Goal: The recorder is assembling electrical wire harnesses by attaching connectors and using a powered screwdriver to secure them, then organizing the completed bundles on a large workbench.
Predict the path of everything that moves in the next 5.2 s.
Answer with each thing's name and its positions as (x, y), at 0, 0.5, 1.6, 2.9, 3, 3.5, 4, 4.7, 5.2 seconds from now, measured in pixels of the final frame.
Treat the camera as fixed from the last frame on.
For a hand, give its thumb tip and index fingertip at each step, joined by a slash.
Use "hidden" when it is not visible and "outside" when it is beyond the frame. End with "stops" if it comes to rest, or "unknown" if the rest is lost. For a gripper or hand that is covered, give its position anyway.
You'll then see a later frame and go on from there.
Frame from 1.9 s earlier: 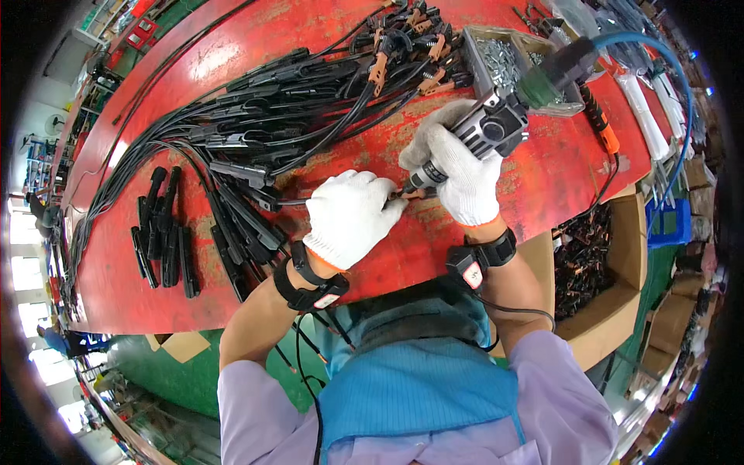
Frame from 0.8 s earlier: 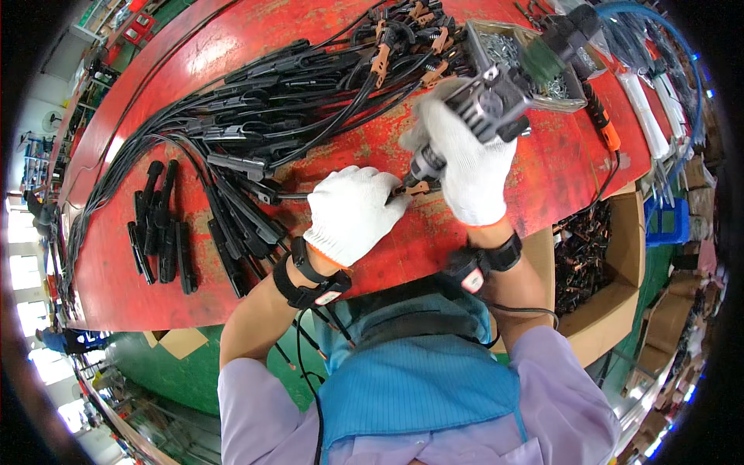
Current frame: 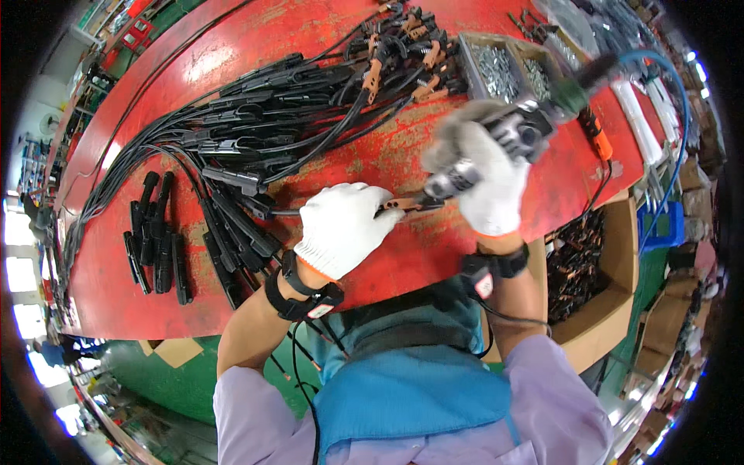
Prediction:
silver pneumatic screwdriver: (514, 135) (544, 154) stops
black cable with copper clamp attached: (398, 205) (384, 150) stops
black cable with handle sleeve: hidden (269, 252) (306, 234) (314, 236) (315, 236) (306, 236) (311, 234) (298, 240) (298, 234)
small metal ferrule: hidden hidden hidden hidden hidden (485, 161) (425, 210) (411, 213) (401, 214)
left hand: (399, 216)/(387, 202) (325, 275)/(327, 265) (399, 244)/(407, 226) (416, 234)/(418, 228) (415, 228)/(416, 221) (408, 223)/(407, 211) (413, 219)/(411, 208) (409, 218)/(402, 216) (398, 221)/(392, 218)
right hand: (460, 129)/(460, 122) (539, 134)/(549, 137) (468, 211)/(474, 180) (451, 213)/(450, 215) (486, 167)/(486, 161) (485, 162)/(488, 154) (431, 217)/(434, 209) (594, 215)/(593, 213) (547, 263)/(543, 252)

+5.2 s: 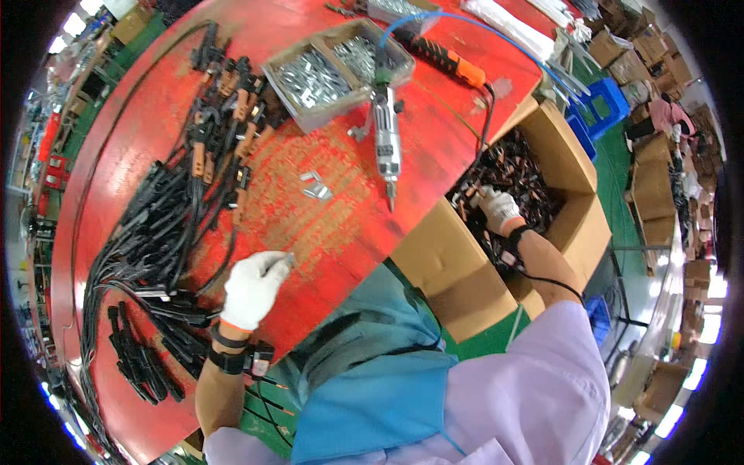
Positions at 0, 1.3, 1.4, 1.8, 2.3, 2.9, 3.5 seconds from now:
black cable with handle sleeve: (214, 314) (200, 323) (201, 322) (206, 318) (207, 317) (211, 316) (214, 310)
copper and black clamp head: (477, 198) (291, 270) (294, 272) (299, 271) (298, 269) (297, 262) (299, 246)
left hand: (287, 264)/(287, 261) (268, 282)/(281, 269) (272, 285)/(285, 274) (279, 292)/(289, 278) (279, 290)/(290, 278) (282, 286)/(289, 273) (281, 264)/(280, 249)
right hand: (488, 213)/(478, 205) (305, 266)/(303, 253) (303, 249)/(305, 248) (300, 253)/(303, 245) (302, 249)/(305, 246) (300, 265)/(302, 249) (317, 252)/(307, 231)

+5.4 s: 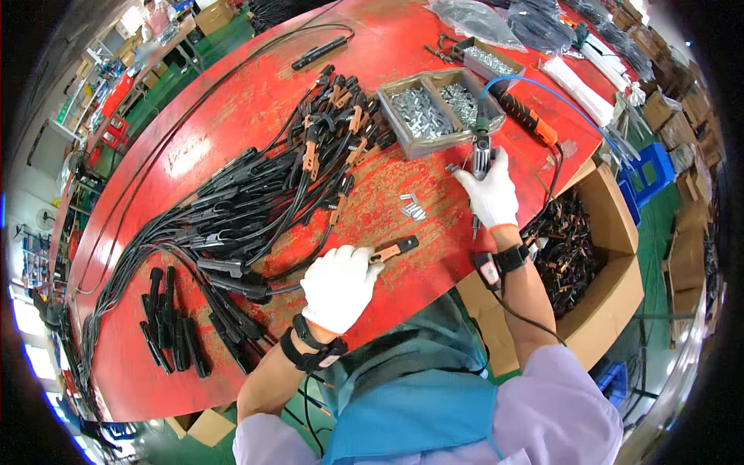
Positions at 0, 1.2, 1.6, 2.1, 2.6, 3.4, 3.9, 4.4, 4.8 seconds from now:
silver pneumatic screwdriver: (481, 160) (457, 196) (443, 191) (444, 183) (437, 190) (436, 183) (432, 182) (483, 179) (484, 179)
black cable with handle sleeve: (287, 288) (287, 287) (288, 287) (290, 287) (290, 289) (291, 289) (289, 288) (285, 281) (290, 273)
copper and black clamp head: (393, 249) (383, 251) (381, 254) (381, 252) (381, 255) (381, 256) (389, 253) (354, 205) (369, 192)
left hand: (376, 267)/(367, 256) (380, 263)/(372, 254) (382, 266)/(374, 255) (384, 264)/(372, 254) (384, 264)/(373, 256) (385, 264)/(373, 255) (383, 260)/(370, 255) (338, 242)/(322, 212) (342, 216)/(337, 196)
right hand: (461, 176)/(493, 156) (415, 202)/(414, 189) (406, 213)/(405, 196) (407, 185)/(412, 174) (391, 204)/(398, 193) (395, 189)/(403, 180) (389, 185)/(397, 180) (467, 165)/(477, 163) (474, 154)/(512, 142)

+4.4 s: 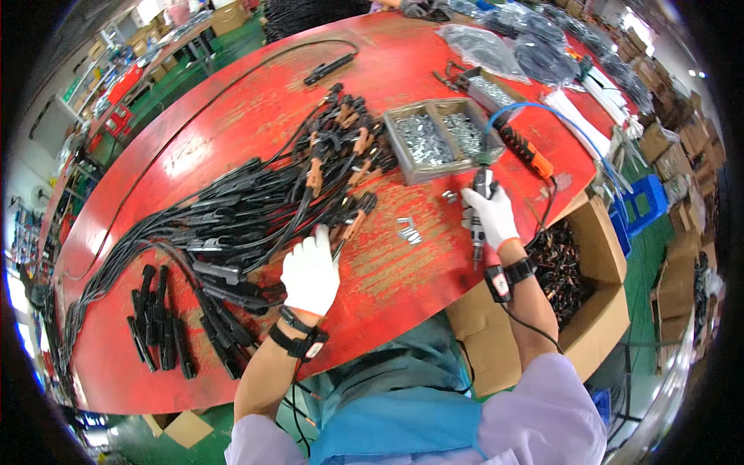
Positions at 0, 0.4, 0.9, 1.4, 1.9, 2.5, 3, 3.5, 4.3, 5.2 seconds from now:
black cable with handle sleeve: (281, 291) (286, 283) (297, 274) stops
copper and black clamp head: (355, 223) (371, 211) (371, 218) stops
black cable with handle sleeve: hidden hidden (247, 333) (260, 312) (271, 309) (281, 299) (270, 309) (274, 307) (266, 311) (261, 304)
small metal ferrule: hidden hidden hidden hidden hidden (409, 219) (406, 219) (358, 279) (347, 286) (340, 287)
left hand: (335, 257)/(322, 227) (341, 232)/(337, 213) (286, 368)/(287, 362) (341, 303)/(341, 296) (341, 298)/(344, 292) (342, 264)/(340, 263) (341, 285)/(344, 275) (347, 288)/(348, 278) (340, 288)/(338, 288) (337, 291)/(335, 290)
right hand: (466, 191)/(476, 191) (473, 182)/(510, 172) (457, 229)/(466, 204) (362, 315)/(352, 279) (352, 295)/(359, 284) (421, 213)/(423, 206) (414, 227)/(411, 220) (367, 282)/(361, 274) (518, 221)/(516, 214) (543, 261)/(551, 251)

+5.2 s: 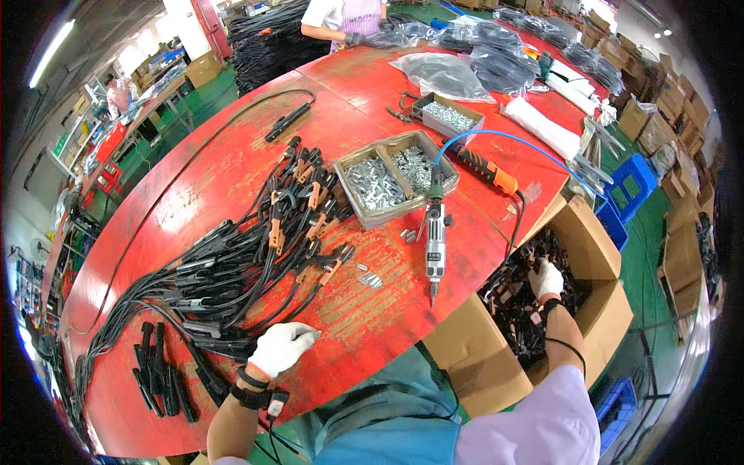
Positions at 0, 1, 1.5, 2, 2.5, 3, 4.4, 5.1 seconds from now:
copper and black clamp head: (537, 270) (343, 323) (325, 335) (324, 342) (323, 343) (323, 343) (320, 345) (328, 330)
left hand: (313, 337)/(314, 336) (298, 353)/(309, 346) (301, 337)/(313, 331) (301, 349)/(311, 340) (300, 349)/(309, 347) (299, 351)/(309, 346) (298, 350)/(307, 346) (306, 339)/(309, 329)
right hand: (530, 274)/(537, 262) (357, 310)/(334, 333) (330, 330)/(327, 330) (329, 327)/(332, 320) (329, 326)/(331, 324) (327, 326)/(331, 325) (326, 328)/(327, 322) (340, 336)/(335, 320)

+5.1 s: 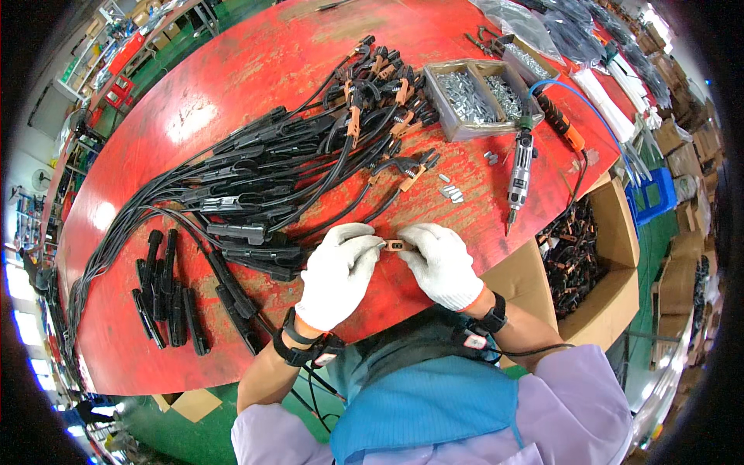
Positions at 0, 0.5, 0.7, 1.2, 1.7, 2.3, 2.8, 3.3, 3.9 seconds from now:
silver pneumatic screwdriver: (521, 170) (521, 170) (521, 170) (521, 170) (518, 170) (457, 166) (449, 166) (437, 171) (447, 169)
copper and black clamp head: (398, 245) (399, 252) (392, 250) (384, 254) (390, 235) (376, 243) (378, 243) stops
left hand: (373, 253)/(378, 241) (379, 261)/(377, 254) (375, 266)/(368, 266) (378, 270)/(368, 249) (374, 253)/(362, 241) (375, 253)/(363, 241) (376, 252)/(365, 243) (379, 250)/(367, 243) (383, 252)/(368, 244)
right hand: (404, 254)/(404, 235) (420, 255)/(409, 237) (416, 251)/(401, 236) (399, 260)/(389, 243) (510, 155)/(511, 160) (406, 170)/(407, 162) (394, 177)/(400, 164) (386, 185)/(389, 178) (392, 184)/(389, 172)

